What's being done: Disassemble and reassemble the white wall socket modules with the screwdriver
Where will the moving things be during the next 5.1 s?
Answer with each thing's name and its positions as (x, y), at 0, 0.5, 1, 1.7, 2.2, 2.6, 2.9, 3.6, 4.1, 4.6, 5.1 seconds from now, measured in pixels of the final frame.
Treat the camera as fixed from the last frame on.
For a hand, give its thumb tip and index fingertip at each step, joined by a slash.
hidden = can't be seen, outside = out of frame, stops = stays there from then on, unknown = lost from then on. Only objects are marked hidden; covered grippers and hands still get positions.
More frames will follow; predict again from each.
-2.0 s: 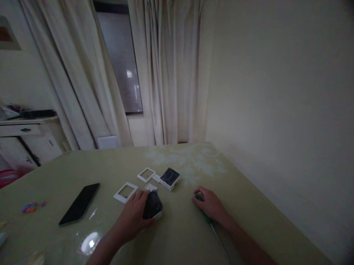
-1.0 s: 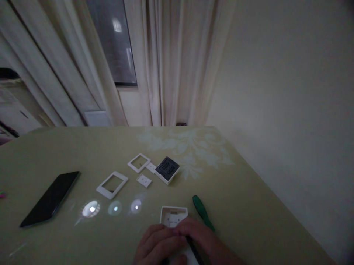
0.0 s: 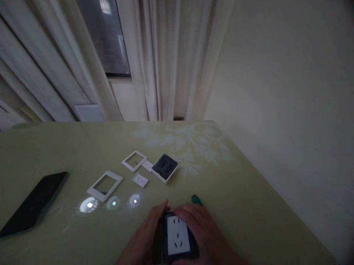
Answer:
socket module with white face and dark rim: (178, 236) (184, 230) (179, 233) (179, 232) (179, 232) (179, 231) (179, 236) (178, 232) (178, 232) (178, 230) (179, 235)
white socket back box: (163, 239) (165, 238) (165, 240) (177, 257) (177, 257) (177, 257) (179, 263) (182, 256) (182, 254) (183, 252) (181, 256)
wide white faceplate frame: (105, 185) (105, 185) (105, 185) (106, 185) (106, 190) (106, 194) (101, 196) stops
small metal screw: hidden hidden hidden hidden hidden hidden (154, 211) (183, 203) (186, 202) (180, 203) (168, 227)
left hand: (169, 261)/(164, 203) (166, 258)/(165, 204) (168, 261)/(167, 207) (106, 190)/(95, 182) unknown
right hand: outside/(171, 214) outside/(177, 211) outside/(173, 214) outside/(172, 214) outside/(173, 215) outside/(173, 213) (180, 244)/(178, 208) (184, 204)/(178, 205) (189, 204)/(182, 204) (183, 205)/(179, 206) (170, 227)/(165, 231)

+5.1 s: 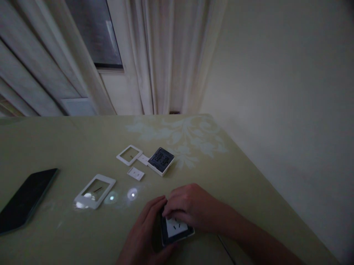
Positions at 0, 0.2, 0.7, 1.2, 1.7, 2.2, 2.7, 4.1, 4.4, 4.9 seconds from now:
socket module with white face and dark rim: (176, 223) (177, 225) (173, 232) (171, 233) (171, 233) (173, 232) (174, 229) (180, 199) (174, 225) (179, 222)
white socket back box: (178, 241) (179, 244) hidden hidden hidden hidden hidden hidden (165, 232) (165, 232)
small metal screw: (165, 216) hidden hidden hidden hidden hidden hidden hidden hidden (169, 223)
left hand: (169, 237)/(168, 201) (169, 242)/(168, 203) (173, 243)/(169, 203) (173, 242)/(168, 203) (173, 241)/(171, 204) (173, 240)/(170, 203) (170, 241)/(168, 203) (174, 243)/(171, 205) (172, 242)/(170, 204) (168, 243)/(167, 203)
right hand: (167, 217)/(162, 220) (167, 218)/(161, 222) (164, 229)/(164, 230) (166, 234)/(166, 229) (165, 231)/(164, 232) (162, 224)/(162, 225) (165, 219)/(167, 219) (167, 233)/(165, 221) (173, 224)/(168, 213) (183, 236)/(175, 211)

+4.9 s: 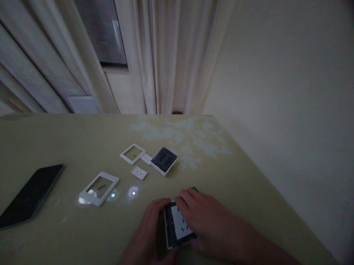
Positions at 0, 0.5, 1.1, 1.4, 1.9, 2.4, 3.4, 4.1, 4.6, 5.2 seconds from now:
socket module with white face and dark rim: (181, 222) (183, 224) (183, 221) (182, 221) (176, 210) (178, 214) (181, 225) stops
white socket back box: (167, 232) (167, 231) (166, 228) (168, 231) (182, 231) (182, 231) hidden (170, 237) (170, 234) (169, 233)
left hand: (169, 243)/(170, 203) (168, 244)/(170, 206) (170, 242)/(171, 205) (171, 245)/(173, 208) (163, 219)/(172, 210) (158, 222)/(167, 214) (158, 228)/(168, 221) (169, 250)/(171, 202) (173, 247)/(172, 203) (169, 248)/(172, 205)
right hand: (185, 236)/(177, 211) (192, 237)/(182, 214) (192, 239)/(181, 213) (189, 244)/(183, 214) (184, 212)/(184, 214) (187, 217)/(183, 218) (190, 261)/(166, 211) (191, 240)/(173, 210) (186, 240)/(173, 211) (189, 243)/(175, 210)

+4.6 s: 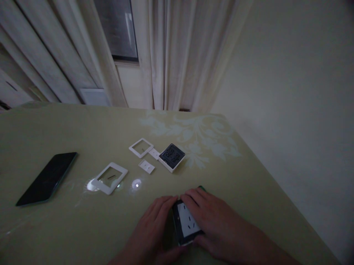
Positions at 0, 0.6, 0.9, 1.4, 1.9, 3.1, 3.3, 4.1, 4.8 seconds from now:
white socket back box: (176, 230) (175, 228) (175, 228) (174, 227) (174, 226) (174, 226) (174, 226) (179, 200) (177, 213)
green-handled screwdriver: (202, 188) (202, 188) (202, 188) (209, 206) (204, 190) (201, 214) (200, 242) (212, 231) (222, 222)
left hand: (177, 242)/(179, 200) (174, 243)/(179, 202) (174, 243)/(178, 202) (173, 237)/(178, 201) (174, 237)/(179, 199) (177, 238)/(180, 200) (179, 240)/(180, 200) (182, 233)/(196, 217) unknown
right hand: (192, 238)/(179, 207) (195, 241)/(181, 207) (208, 188)/(209, 185) (205, 195)/(198, 187) (210, 190)/(204, 168) (205, 224)/(194, 193) (199, 250)/(185, 217) (146, 223)/(119, 215) (199, 231)/(201, 198)

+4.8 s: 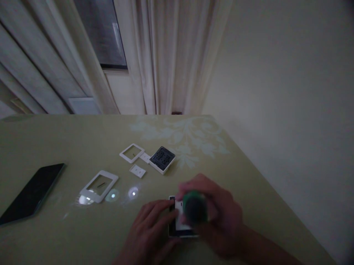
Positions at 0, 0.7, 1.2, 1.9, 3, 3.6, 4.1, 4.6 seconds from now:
white socket back box: (169, 213) (166, 228) stops
green-handled screwdriver: (194, 208) (184, 184) (180, 188) (182, 189) (182, 189) (182, 190) (183, 194) (182, 197)
right hand: (179, 222)/(178, 191) (177, 196)/(185, 163) (172, 199)/(179, 168) (174, 202)/(183, 169) (175, 204)/(183, 172) (175, 204)/(183, 172) (175, 208)/(185, 179) (174, 211)/(183, 180)

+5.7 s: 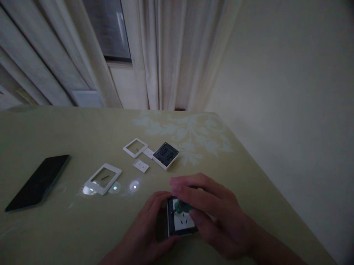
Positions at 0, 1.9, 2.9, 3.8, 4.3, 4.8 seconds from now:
socket module with white face and dark rim: (183, 218) (181, 219) hidden (171, 211) (170, 222) (179, 199)
white socket back box: (168, 222) (168, 221) hidden (168, 214) (169, 221) (168, 222)
green-handled screwdriver: (183, 206) (177, 207) (181, 217) (177, 208) (178, 219) (179, 198)
right hand: (187, 219)/(172, 191) (186, 219)/(163, 192) (177, 240)/(162, 201) (175, 222)/(166, 191) (176, 233)/(158, 202) (174, 236)/(166, 209)

